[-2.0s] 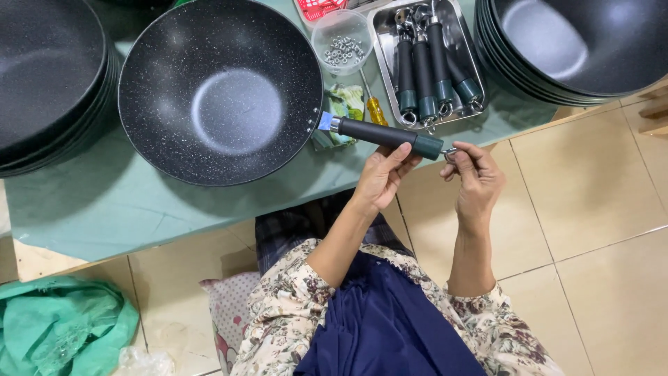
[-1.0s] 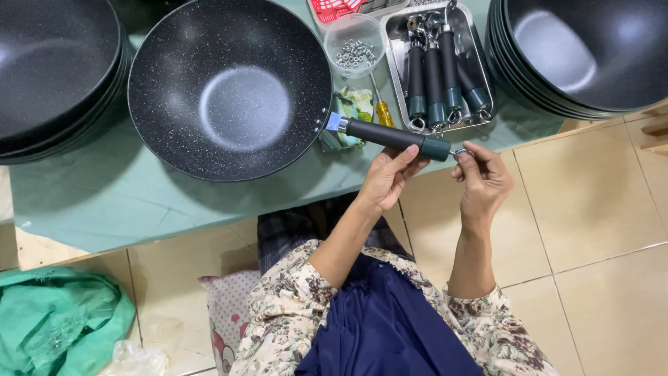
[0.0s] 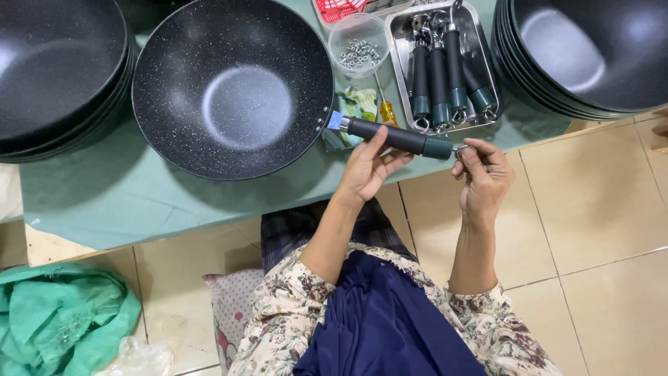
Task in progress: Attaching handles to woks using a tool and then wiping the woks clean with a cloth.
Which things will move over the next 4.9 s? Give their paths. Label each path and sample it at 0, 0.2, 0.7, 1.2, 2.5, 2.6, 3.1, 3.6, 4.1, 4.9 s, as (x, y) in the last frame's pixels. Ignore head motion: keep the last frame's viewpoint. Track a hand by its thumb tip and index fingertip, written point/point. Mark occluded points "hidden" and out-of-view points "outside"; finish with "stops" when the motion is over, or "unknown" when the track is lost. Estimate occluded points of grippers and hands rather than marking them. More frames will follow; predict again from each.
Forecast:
black and green wok handle: (398, 137) (398, 139) (397, 137) (396, 136) (397, 133) (397, 130) (395, 127) stops
left hand: (384, 131)/(394, 128) (354, 121)/(357, 115) (352, 120)/(351, 111) (351, 118)/(348, 109) (435, 139)/(431, 138) (437, 135)/(434, 137) (433, 133)/(432, 134) (430, 134)/(429, 133) (431, 131)/(428, 132) (430, 128)/(428, 132)
right hand: (465, 147)/(469, 140) (467, 150)/(469, 142) (466, 147)/(468, 139) (462, 145)/(459, 134) (452, 141)/(456, 167) (454, 134)/(453, 167) (465, 145)/(466, 125) (461, 144)/(463, 126) (466, 135)/(464, 123) (454, 152)/(463, 131)

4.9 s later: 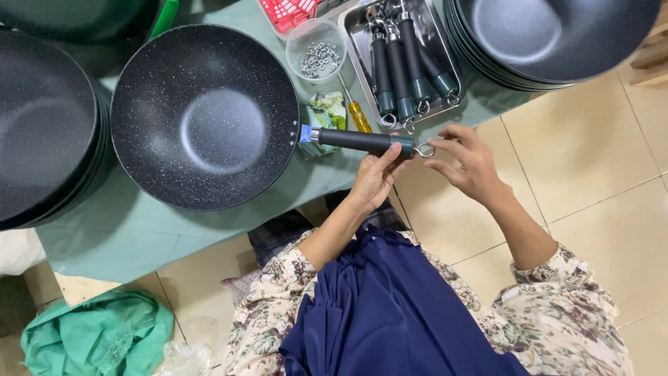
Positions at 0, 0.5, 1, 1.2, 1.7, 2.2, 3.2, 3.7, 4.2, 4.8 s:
right hand: (424, 160)/(429, 140) (426, 149)/(436, 131) (425, 138)/(433, 157) (427, 141)/(429, 142) (424, 139)/(426, 141) (424, 139)/(423, 161) (417, 153)/(420, 142) (420, 151)/(426, 134) (414, 153)/(416, 139) (414, 156)/(414, 147)

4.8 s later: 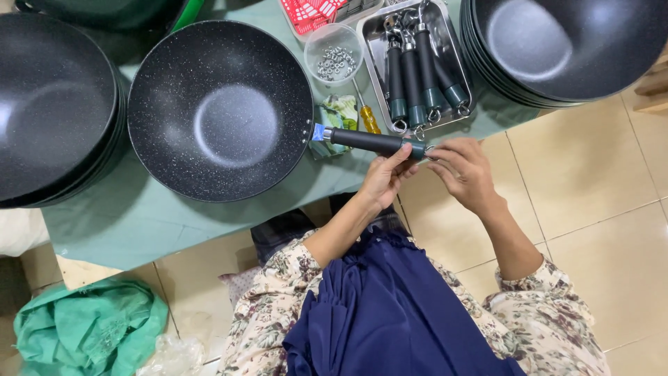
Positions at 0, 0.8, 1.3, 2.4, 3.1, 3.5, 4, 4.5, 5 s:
left hand: (411, 140)/(408, 149) (401, 143)/(401, 146) (335, 129)/(340, 126) (333, 128)/(331, 122) stops
right hand: (426, 162)/(428, 152) (429, 153)/(430, 143) (430, 157)/(430, 143) (435, 144)/(428, 143) (434, 146)/(434, 155) (432, 143)/(432, 159) (430, 154)/(431, 152) (434, 140)/(432, 128) (429, 158)/(431, 143)

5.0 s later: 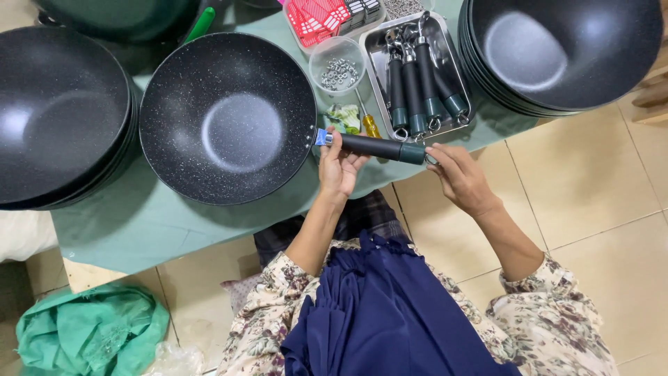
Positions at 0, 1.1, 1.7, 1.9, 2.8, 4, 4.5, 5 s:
right hand: (426, 164)/(427, 148) (425, 162)/(426, 146) (427, 147)/(420, 141) (405, 170)/(410, 139) (408, 155)/(411, 137) (424, 160)/(426, 145) (427, 162)/(428, 147) (432, 160)/(433, 146)

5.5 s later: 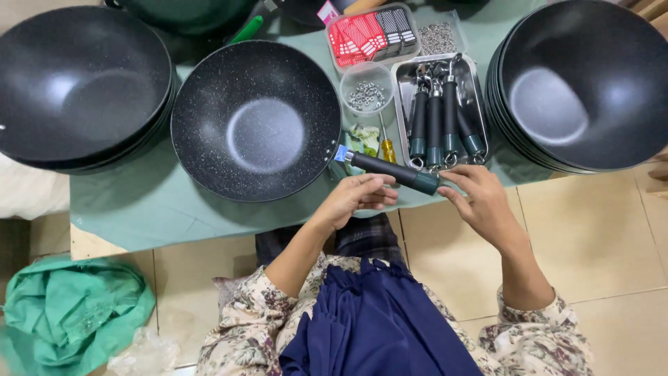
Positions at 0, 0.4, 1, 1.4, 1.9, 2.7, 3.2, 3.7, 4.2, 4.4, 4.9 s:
red and white paper tag: hidden hidden hidden hidden (358, 32) (372, 42) (360, 174) (355, 216) (361, 236) stops
small metal ball chain: hidden hidden hidden hidden hidden (448, 92) (400, 206) (382, 213) (375, 226) (386, 218) (374, 222)
left hand: (382, 181)/(394, 178) (404, 114)/(416, 107) (418, 58)/(414, 52) (418, 53)/(414, 51) (364, 43)/(372, 40) (359, 34)/(365, 19) (342, 169)/(343, 158) (342, 215)/(340, 205) (369, 237)/(371, 231) (364, 233)/(364, 226) (359, 223)/(362, 213)
right hand: (439, 188)/(439, 173) (417, 118)/(415, 115) (429, 36)/(431, 35) (427, 40)/(427, 42) (435, 19)/(436, 20) (452, 86)/(456, 85) (402, 209)/(408, 196) (378, 223)/(382, 217) (376, 228)/(376, 229) (409, 214)/(403, 214) (385, 224)/(376, 214)

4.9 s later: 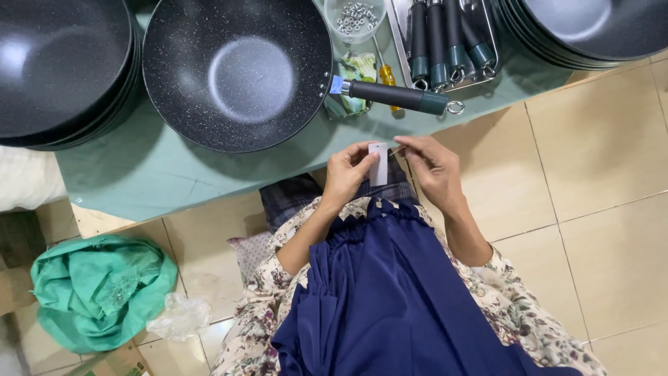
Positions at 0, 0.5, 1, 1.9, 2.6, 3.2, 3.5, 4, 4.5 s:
small metal ball chain: (396, 149) (384, 149) (386, 148) (386, 146) (379, 146) (384, 143) stops
right hand: (407, 149)/(397, 139) (391, 143)/(381, 133) (388, 142)/(386, 133) (391, 137)/(388, 132) (386, 147)/(382, 137) (387, 142)/(389, 134) (390, 142)/(394, 135) (387, 145)/(390, 141) (388, 149)/(391, 143)

